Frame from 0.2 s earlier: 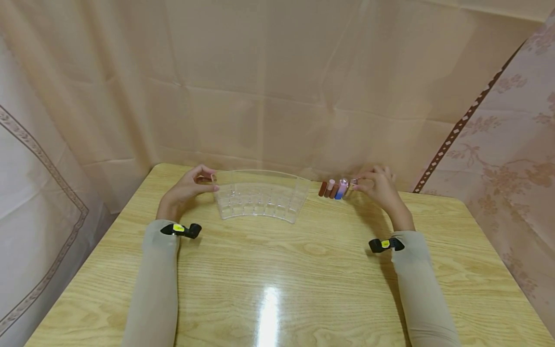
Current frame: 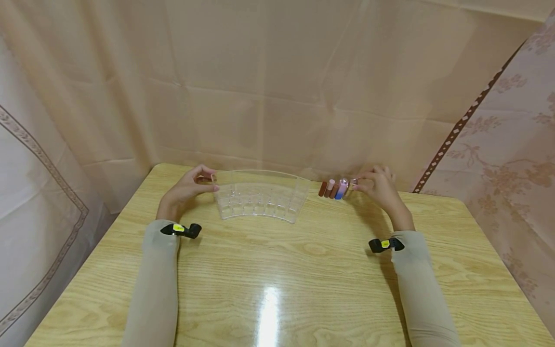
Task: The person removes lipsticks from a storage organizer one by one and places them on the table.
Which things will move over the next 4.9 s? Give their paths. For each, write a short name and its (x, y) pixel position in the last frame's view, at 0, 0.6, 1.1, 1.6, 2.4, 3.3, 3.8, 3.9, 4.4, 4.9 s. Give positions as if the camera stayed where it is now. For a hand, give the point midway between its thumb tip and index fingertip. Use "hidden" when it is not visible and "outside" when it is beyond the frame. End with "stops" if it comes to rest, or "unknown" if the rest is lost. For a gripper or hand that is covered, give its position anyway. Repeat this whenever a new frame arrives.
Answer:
right hand: (355, 184) (354, 184) (354, 184) (353, 183) (353, 184) (353, 184) (353, 184) (353, 184) (354, 181) (359, 174)

